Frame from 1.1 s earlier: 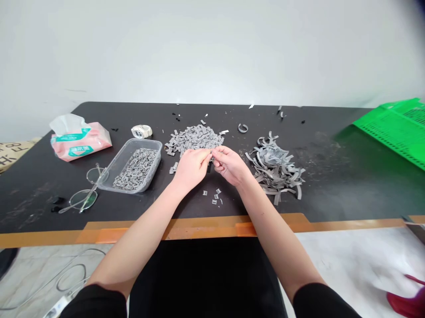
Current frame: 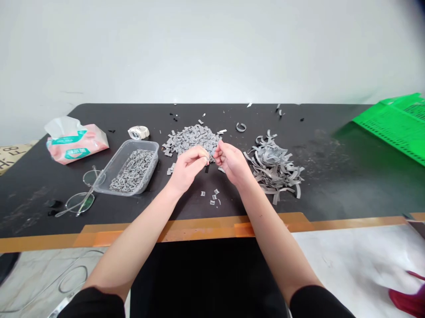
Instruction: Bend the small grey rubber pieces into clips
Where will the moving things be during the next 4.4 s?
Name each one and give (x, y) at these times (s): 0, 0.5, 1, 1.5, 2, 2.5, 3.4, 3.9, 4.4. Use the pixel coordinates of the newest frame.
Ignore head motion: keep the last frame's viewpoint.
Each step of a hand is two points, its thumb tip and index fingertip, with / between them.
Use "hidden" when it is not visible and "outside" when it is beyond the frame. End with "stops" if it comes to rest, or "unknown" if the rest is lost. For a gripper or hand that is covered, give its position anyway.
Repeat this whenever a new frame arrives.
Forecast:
left hand: (207, 158)/(205, 167) (207, 157)/(201, 167) (208, 151)/(211, 156) (208, 155)/(213, 155) (206, 155)/(210, 159) (207, 157)/(208, 164) (210, 154)/(207, 169) unknown
right hand: (216, 138)/(217, 151) (208, 145)/(211, 156) (209, 148)/(211, 149) (208, 153)/(209, 150) (208, 153)/(209, 152) (205, 150)/(211, 156) (209, 147)/(211, 156) unknown

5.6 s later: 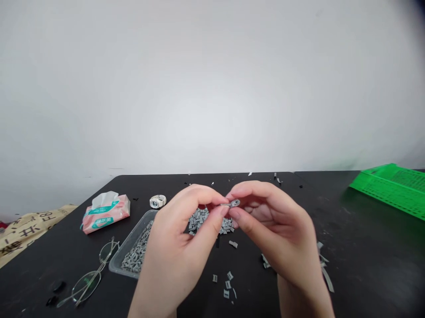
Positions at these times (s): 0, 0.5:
small grey rubber piece: (232, 204) (223, 233)
left hand: (217, 204)/(228, 210) (219, 231)/(214, 250)
right hand: (228, 212)/(229, 198) (226, 240)/(215, 237)

